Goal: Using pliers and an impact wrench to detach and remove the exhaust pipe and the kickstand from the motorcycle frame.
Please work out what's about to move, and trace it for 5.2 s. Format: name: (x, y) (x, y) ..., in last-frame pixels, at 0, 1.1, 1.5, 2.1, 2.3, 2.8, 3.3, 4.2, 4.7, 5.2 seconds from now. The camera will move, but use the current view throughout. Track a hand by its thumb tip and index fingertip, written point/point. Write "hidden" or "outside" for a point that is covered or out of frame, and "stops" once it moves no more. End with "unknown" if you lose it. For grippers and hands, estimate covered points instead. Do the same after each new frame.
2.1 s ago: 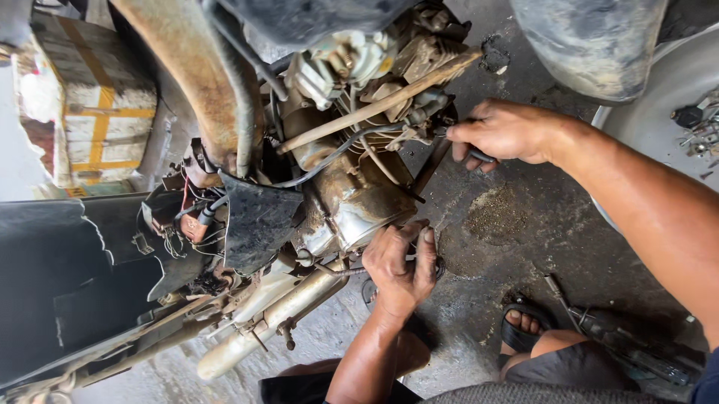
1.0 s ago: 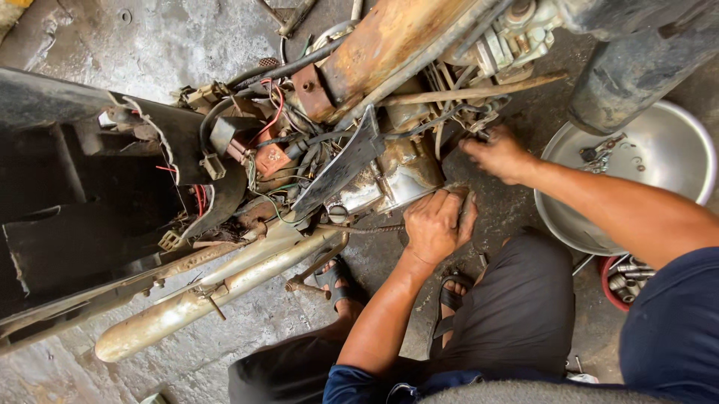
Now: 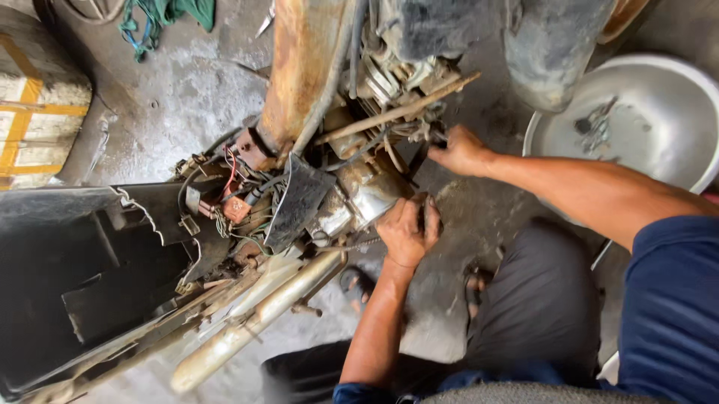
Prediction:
chrome exhaust pipe with muffler: (300, 285) (303, 280) (307, 279) (303, 284) (302, 276) (302, 283) (304, 282) (304, 276) (331, 276) (335, 242)
needle-nose pliers: (438, 140) (437, 134) (444, 132) (442, 137) (442, 130) (443, 140) (444, 136) (449, 133) (466, 160) (481, 184)
right hand: (429, 153)/(441, 156) (426, 155)/(438, 150) (430, 152)/(439, 154) (427, 152)/(438, 157) (429, 152)/(442, 156) (433, 153)/(442, 160) (434, 152)/(448, 162) (437, 155)/(453, 168) (440, 153)/(452, 163) (479, 198)/(488, 204)

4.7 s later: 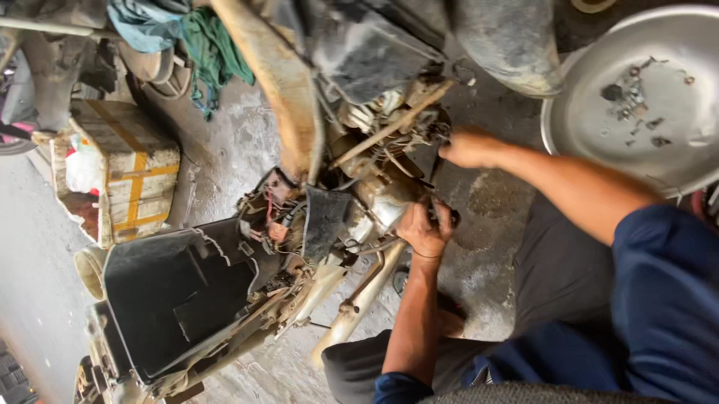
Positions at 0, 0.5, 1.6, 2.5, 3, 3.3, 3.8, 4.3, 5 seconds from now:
chrome exhaust pipe with muffler: (374, 281) (379, 248) stops
needle-nose pliers: (469, 156) (490, 177) (496, 220) (501, 219) (500, 217) (502, 217) (505, 212) stops
left hand: (436, 202)/(432, 202) (429, 201)/(429, 203) (418, 188)/(409, 186) (407, 173)/(404, 155) (407, 173)/(395, 160) (421, 181)/(386, 166) (352, 207)/(342, 211) (367, 280)/(363, 284) (360, 264)/(353, 267)
right hand: (444, 154)/(459, 162) (492, 190)/(505, 194) (491, 228)/(499, 223) (495, 225)/(507, 222) (494, 222)/(506, 221) (495, 219)/(508, 218) (498, 218)/(511, 217) (467, 189)/(472, 176) (427, 143)/(431, 135)

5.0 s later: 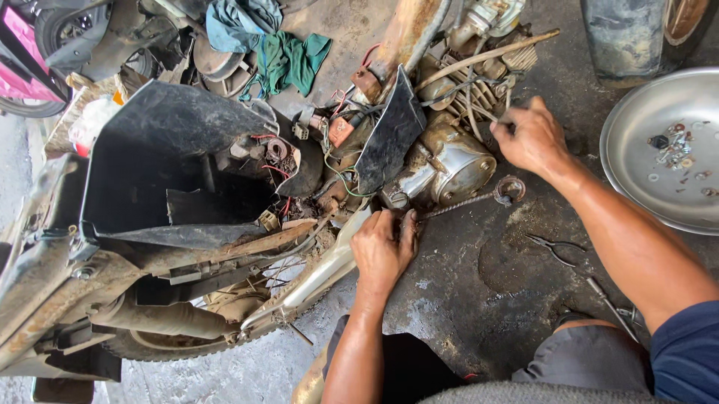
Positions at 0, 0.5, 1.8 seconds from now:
right hand: (500, 131)/(502, 130) (485, 128)/(490, 134) (535, 169)/(537, 168)

